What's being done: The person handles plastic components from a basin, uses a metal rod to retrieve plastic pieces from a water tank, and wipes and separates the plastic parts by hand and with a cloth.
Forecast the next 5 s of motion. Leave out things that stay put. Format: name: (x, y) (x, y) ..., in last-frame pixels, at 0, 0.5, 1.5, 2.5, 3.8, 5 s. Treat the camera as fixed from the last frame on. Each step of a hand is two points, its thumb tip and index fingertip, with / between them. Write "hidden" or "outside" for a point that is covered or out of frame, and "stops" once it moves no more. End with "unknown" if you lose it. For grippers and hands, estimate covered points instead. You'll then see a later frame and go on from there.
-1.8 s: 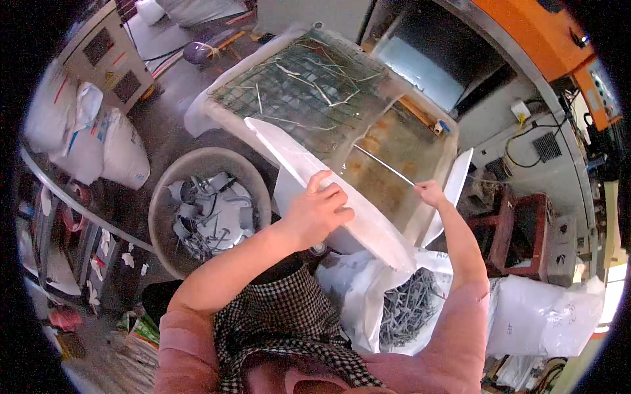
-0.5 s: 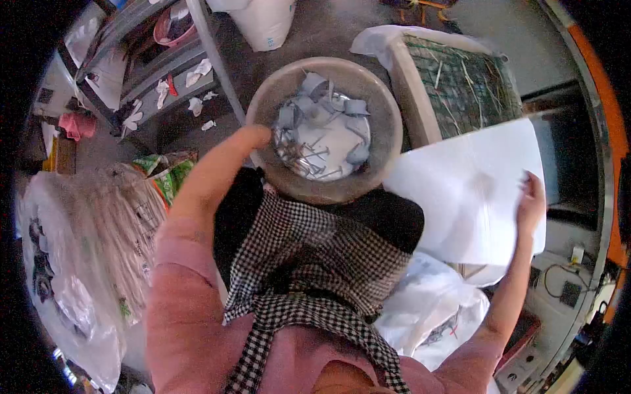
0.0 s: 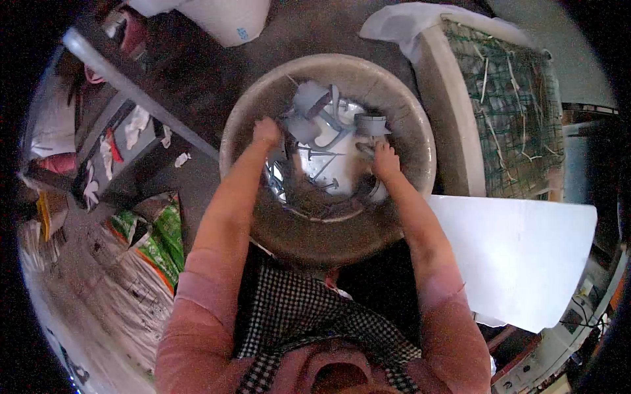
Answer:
bunch of gray plastic parts: (317, 130) (304, 145) (291, 266) (303, 289) (292, 231) (306, 183)
left hand: (275, 127)/(268, 122) (279, 150)/(272, 152) (265, 229)/(280, 204) (193, 243)/(221, 226) (154, 189)/(185, 190) (179, 166)/(188, 185)
right hand: (374, 161)/(379, 149) (336, 137)/(334, 126) (322, 249)/(355, 196) (439, 241)/(472, 192) (357, 253)/(384, 220) (389, 246)/(394, 198)

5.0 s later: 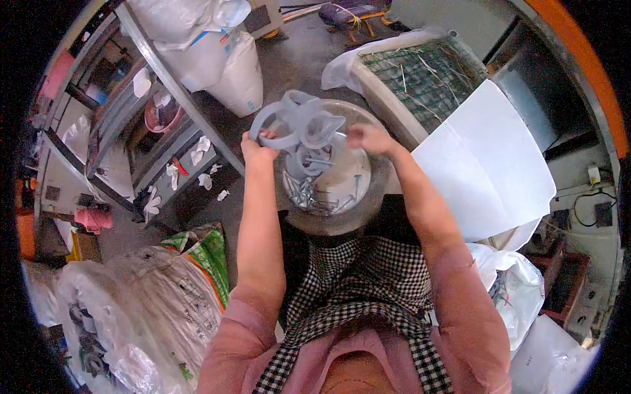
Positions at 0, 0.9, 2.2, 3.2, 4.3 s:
bunch of gray plastic parts: (301, 128) (308, 126) (291, 127) (70, 327) hidden
left hand: (249, 129)/(255, 133) (260, 123)/(265, 125) (245, 134)/(251, 133) (121, 240)/(116, 243) (323, 159)/(325, 162)
right hand: (348, 149)/(344, 133) (323, 156)/(323, 139) (323, 147)/(328, 143) (547, 217)/(549, 214) (319, 147)/(319, 142)

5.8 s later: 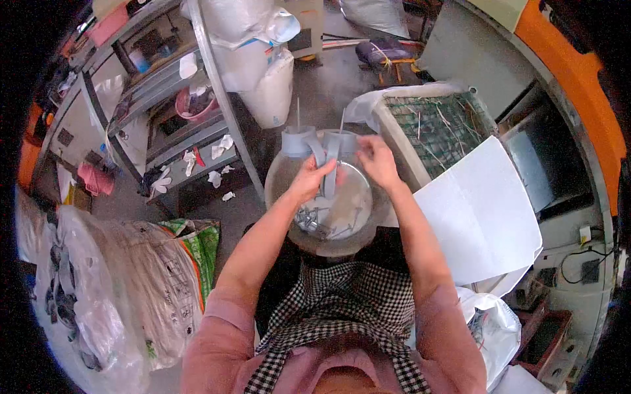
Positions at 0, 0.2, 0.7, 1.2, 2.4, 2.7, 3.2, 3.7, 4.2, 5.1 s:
gray plastic ring with handle: (300, 142) (309, 137) (323, 140) (337, 148) (313, 148) (304, 148) (207, 154) hidden hidden hidden
gray plastic ring with handle: (339, 147) (342, 154) (345, 162) hidden (355, 147) (356, 147) (345, 149) (321, 161) (236, 182) (216, 209)
left hand: (334, 159)/(335, 155) (346, 174)/(341, 167) (354, 195)/(344, 187) (359, 208)/(351, 190) (322, 142)/(347, 154) (316, 146)/(330, 160) (221, 157)/(231, 172) (34, 238)/(36, 245) (247, 200)/(228, 187) (223, 208)/(218, 201)
right hand: (359, 151)/(358, 151) (351, 160)/(351, 139) (342, 174)/(349, 156) (333, 172)/(344, 150) (360, 163)/(365, 134) (361, 162)/(364, 133) (350, 163)/(352, 131) (330, 173)/(327, 139) (243, 192)/(248, 164) (226, 146)/(223, 142)

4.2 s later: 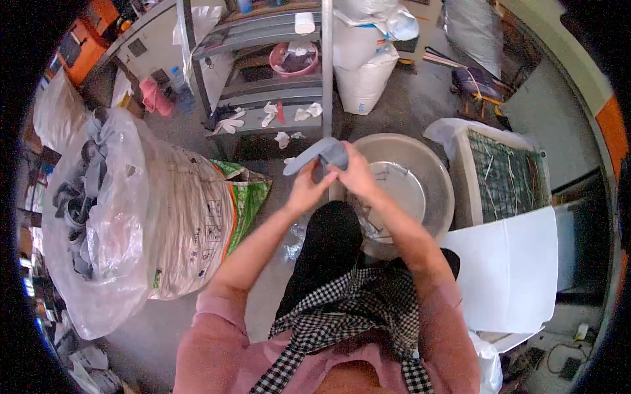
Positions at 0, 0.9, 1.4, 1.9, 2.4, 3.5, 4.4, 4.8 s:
gray plastic ring with handle: (327, 154) (287, 170) (276, 165) (255, 199) (236, 186) (76, 200) hidden hidden
crumpled white wiping cloth: (314, 109) (314, 107) (276, 161) (254, 153) (246, 213) (306, 140) (293, 112) (295, 113)
left hand: (335, 175)/(316, 155) (295, 172)/(291, 164) (290, 168)/(286, 163) (273, 201)/(264, 193) (193, 192)/(245, 172) (114, 208)/(104, 205) (276, 176)/(271, 167) (288, 157)/(284, 151)
right hand: (331, 166)/(344, 142) (313, 114)/(311, 109) (284, 154)/(281, 149) (255, 153)/(256, 148) (250, 223)/(242, 217) (298, 144)/(301, 139) (290, 110)/(293, 103) (342, 172)/(340, 170)

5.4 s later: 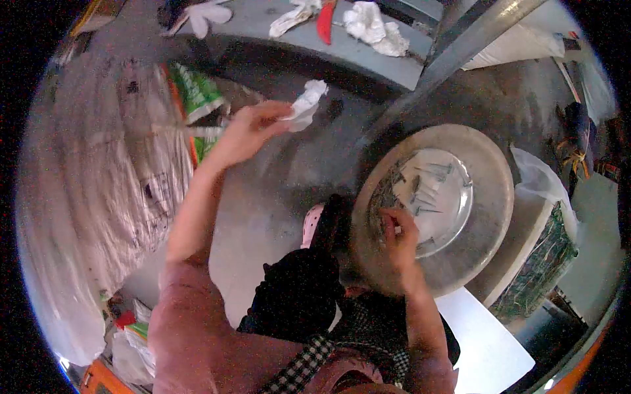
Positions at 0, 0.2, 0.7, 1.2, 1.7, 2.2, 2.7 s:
crumpled white tissue: (307, 103) (294, 87) (263, 50) (235, 20) stops
small white tissue scrap: (317, 87) (317, 87) (317, 87) (317, 87) (317, 87) (325, 88) (333, 85)
left hand: (287, 124)/(289, 114) (195, 93)/(188, 73) (309, 92)/(317, 74) (338, 62)/(343, 52) (325, 75)/(328, 65) (318, 90)/(319, 78) (330, 82)/(334, 64)
right hand: (390, 219)/(388, 212) (389, 249)/(388, 239) (410, 266)/(406, 260) (412, 264)/(410, 256) (408, 266)/(410, 255) (417, 264)/(412, 253) (413, 271)/(411, 262)

